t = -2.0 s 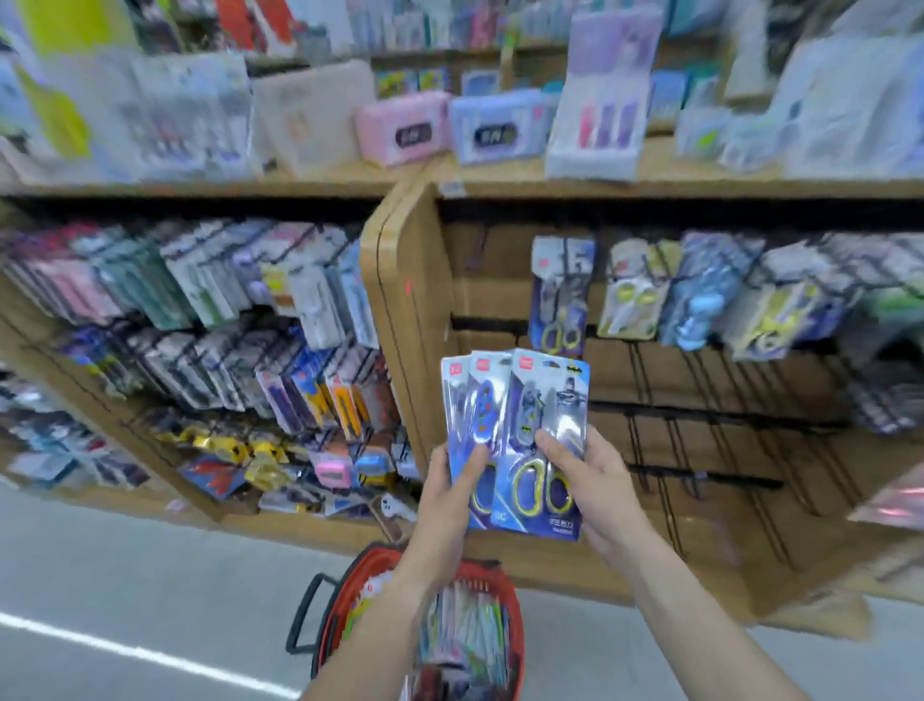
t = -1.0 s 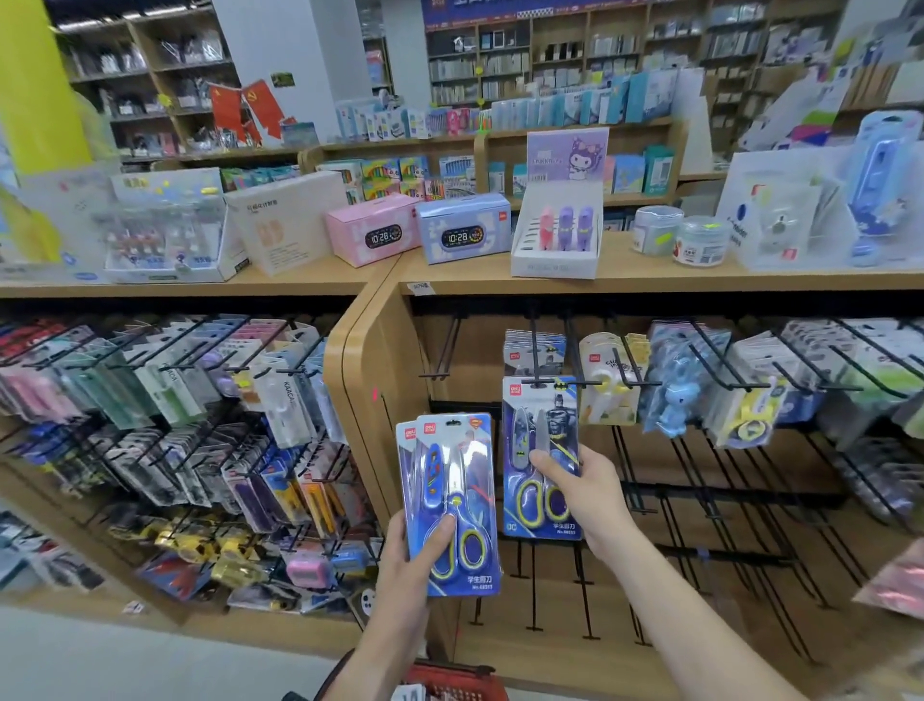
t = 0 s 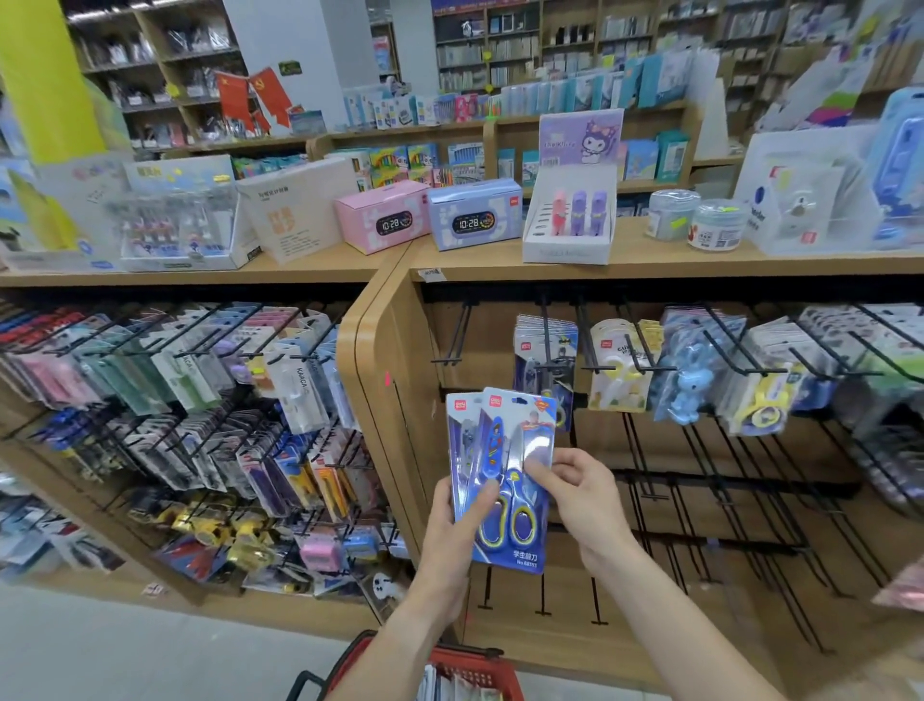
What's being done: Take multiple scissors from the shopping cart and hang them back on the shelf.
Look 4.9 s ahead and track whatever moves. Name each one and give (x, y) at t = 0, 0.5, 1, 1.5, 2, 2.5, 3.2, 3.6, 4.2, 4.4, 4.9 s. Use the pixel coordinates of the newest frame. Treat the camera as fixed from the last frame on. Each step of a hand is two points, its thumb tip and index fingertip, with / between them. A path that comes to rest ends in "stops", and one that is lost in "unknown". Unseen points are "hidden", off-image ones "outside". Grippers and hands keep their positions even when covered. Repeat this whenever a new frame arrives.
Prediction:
Superman pack of blue scissors: (514, 480) (551, 442) (551, 399) (550, 381) hidden hidden hidden hidden hidden hidden hidden
Batman pack of grey-yellow scissors: (462, 465) (470, 491) (478, 484) (524, 489) (548, 446) (548, 395) hidden hidden hidden hidden hidden
blue pack of red scissors: hidden hidden hidden (475, 468) (477, 488) (485, 484) (555, 449) (555, 436) (550, 442) (551, 436) (551, 390)
left hand: (496, 486)/(482, 474) (449, 477)/(447, 480) (461, 483)/(470, 482) (500, 481)/(497, 487) (457, 488)/(465, 502) (484, 502)/(473, 493) (553, 468)/(537, 451) (551, 456)/(536, 441) (540, 454)/(530, 437) (542, 450)/(525, 427) (511, 463)/(497, 423)
right hand: (528, 463)/(540, 464) (565, 425)/(576, 429) (559, 390)/(575, 400) (525, 461)/(541, 451) (562, 411)/(566, 410) (564, 376)/(575, 388) (553, 419)/(567, 414) (551, 408)/(566, 400) (550, 415)/(554, 413) (551, 406)/(555, 409) (561, 384)/(579, 388)

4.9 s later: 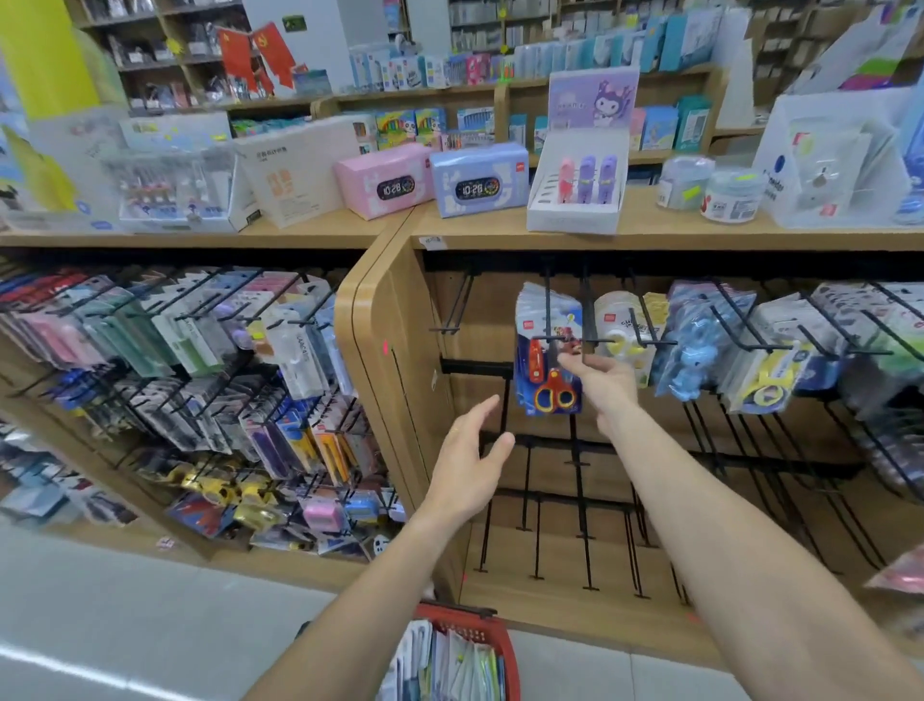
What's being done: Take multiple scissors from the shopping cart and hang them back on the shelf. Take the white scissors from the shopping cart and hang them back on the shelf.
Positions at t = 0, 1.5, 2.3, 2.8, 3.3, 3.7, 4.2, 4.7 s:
pack of white scissors: hidden outside outside outside (403, 692) (421, 617) (484, 490) (454, 403)
pack of white scissors: hidden hidden hidden (387, 671) (365, 681) (354, 614) (373, 521) (317, 505)
left hand: (506, 432)/(494, 392) outside outside outside (397, 693)/(395, 685) (416, 618)/(419, 595) (418, 480)/(430, 464) (337, 477)/(346, 463)
right hand: (561, 356)/(580, 360) outside (370, 694)/(390, 698) outside/(411, 686) (404, 700)/(410, 684) (420, 610)/(440, 595) (481, 470)/(509, 458) (450, 387)/(476, 370)

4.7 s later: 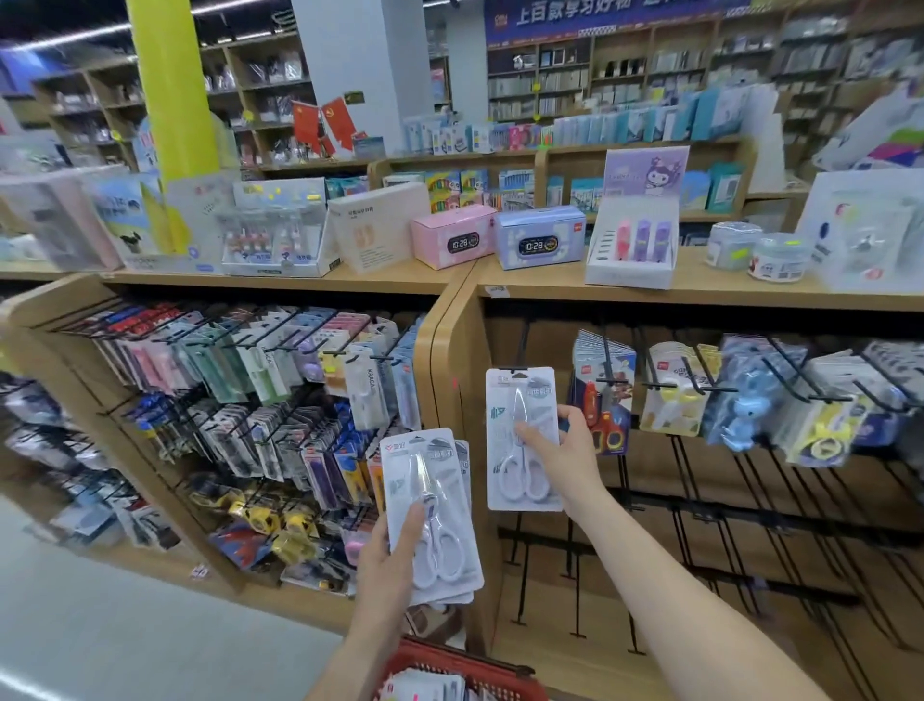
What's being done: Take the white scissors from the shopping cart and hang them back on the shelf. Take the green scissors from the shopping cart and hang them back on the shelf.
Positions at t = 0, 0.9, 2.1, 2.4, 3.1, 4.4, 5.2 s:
pack of white scissors: (523, 439) (525, 369) hidden hidden hidden hidden hidden
pack of white scissors: (432, 516) (493, 469) (524, 372) (513, 351) (513, 351) hidden hidden
pack of lavender scissors: hidden hidden (471, 495) (498, 487) (518, 440) (525, 380) (525, 380)
left hand: (422, 501)/(424, 490) (492, 475)/(487, 470) (450, 494)/(463, 480) (477, 480)/(487, 467) (496, 439)/(499, 433) (450, 545)/(454, 525) outside
right hand: (518, 425)/(541, 410) (510, 444)/(527, 445) (539, 373)/(540, 384) (512, 446)/(518, 448) (532, 409)/(532, 407) (503, 513)/(516, 499) outside

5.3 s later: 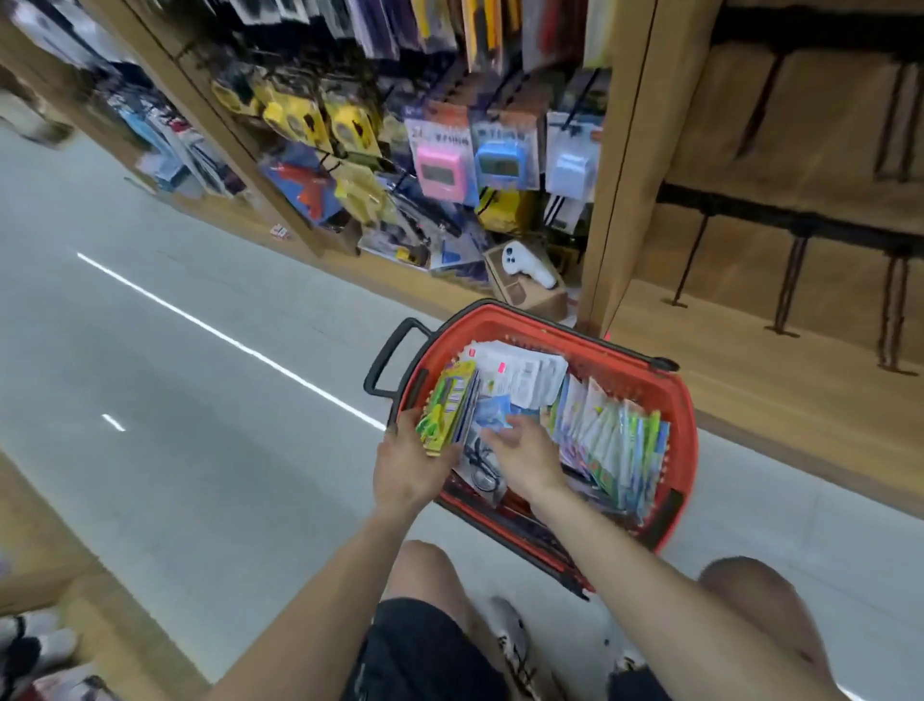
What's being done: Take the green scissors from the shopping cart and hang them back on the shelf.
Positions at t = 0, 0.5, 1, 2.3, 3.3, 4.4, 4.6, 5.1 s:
yellow pack of green scissors: (448, 406) (449, 406) (442, 417) (648, 325) outside outside outside hidden
yellow pack of green scissors: hidden hidden hidden hidden (774, 174) (914, 139) (913, 145) outside
black pack of pink scissors: hidden hidden hidden hidden (648, 107) (769, 69) (777, 85) (726, 89)
left hand: (458, 449)/(422, 420) (454, 432)/(424, 420) (447, 454)/(431, 435) (629, 334)/(646, 305) (754, 328)/(733, 147) (899, 248)/(834, 106) (898, 253)/(847, 123) (860, 186)/(802, 124)
right hand: (479, 428)/(503, 421) (432, 405)/(457, 412) (424, 410)/(446, 412) (628, 250)/(663, 225) outside outside outside outside

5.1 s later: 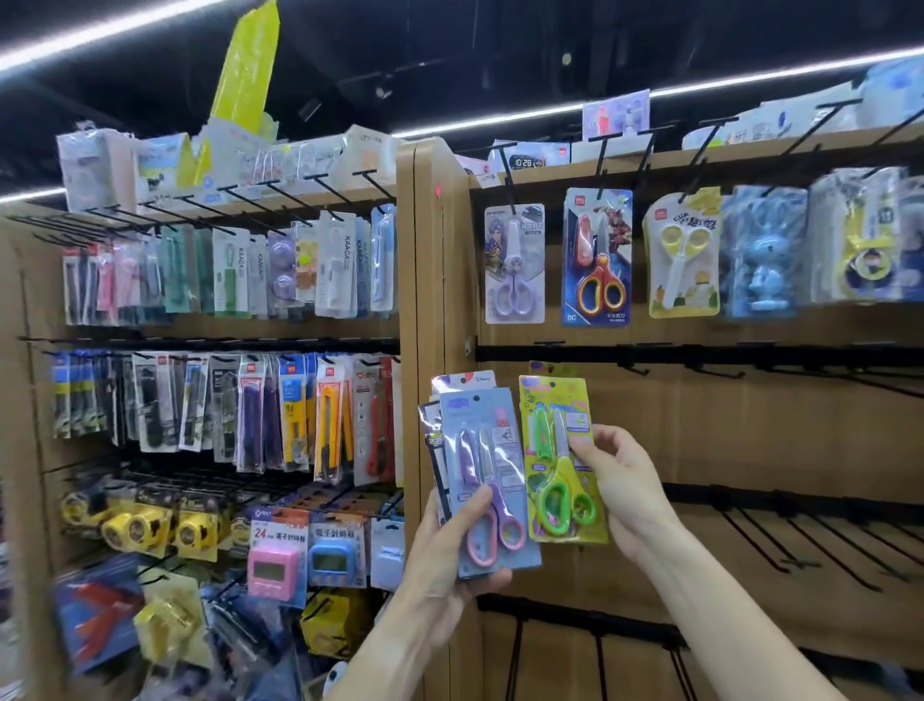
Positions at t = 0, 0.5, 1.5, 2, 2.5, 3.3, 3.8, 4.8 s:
yellow pack of green scissors: (562, 460) (555, 431) (555, 403) hidden hidden hidden hidden hidden
white patterned pack of pink-purple scissors: (462, 383) (459, 377) (517, 402) (548, 423) (553, 431) (544, 410) (544, 410) hidden
light blue pack of pink-purple scissors: (488, 481) (485, 481) (515, 515) (513, 531) (494, 523) (499, 513) (519, 501) (552, 426)
black pack of pink scissors: (433, 460) (428, 454) (460, 485) (459, 495) (437, 491) (442, 486) (435, 493) (469, 492)
white patterned pack of pink-purple scissors: hidden hidden hidden hidden hidden hidden (473, 436) (498, 443)
left hand: (500, 498)/(485, 485) (492, 495)/(480, 482) (528, 540)/(525, 527) (528, 556)/(518, 529) (509, 545)/(499, 529) (500, 529)/(493, 511) (473, 501)/(492, 508) (490, 492)/(488, 497)
right hand: (571, 438)/(575, 439) (570, 411)/(579, 413) (536, 444)/(524, 451) (561, 400)/(554, 426) (572, 397)/(563, 417) (503, 487)/(520, 485) (536, 468)/(533, 472) (566, 413)/(576, 424)

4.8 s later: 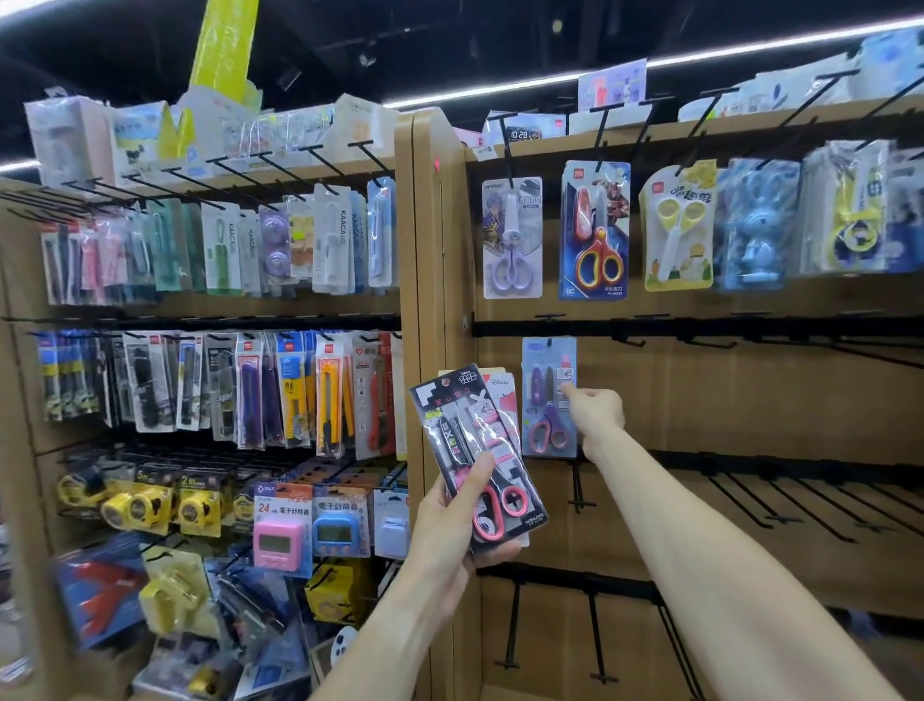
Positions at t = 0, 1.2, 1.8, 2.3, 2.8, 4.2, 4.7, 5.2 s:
black pack of pink scissors: (478, 458) (563, 405) (551, 398) (551, 399) (550, 389) hidden hidden hidden
white patterned pack of pink-purple scissors: (504, 412) (478, 477) (476, 473) (478, 479) (501, 484) (550, 400) (554, 363) hidden
pale yellow pack of light blue scissors: hidden hidden hidden hidden (455, 446) (483, 466) (541, 452) (557, 399)
left hand: (498, 457)/(494, 464) (477, 468)/(484, 470) (479, 465)/(483, 464) (479, 469)/(485, 469) (500, 474)/(496, 478) (474, 460)/(494, 469) (534, 458)/(543, 457) (558, 431)/(529, 400)
right hand: (564, 384)/(573, 396) (577, 393)/(582, 393) (567, 388)/(574, 389) (563, 395)/(572, 398) (515, 457)/(520, 455) (563, 388)/(581, 398) (538, 449)/(554, 424) (554, 388)/(569, 370)

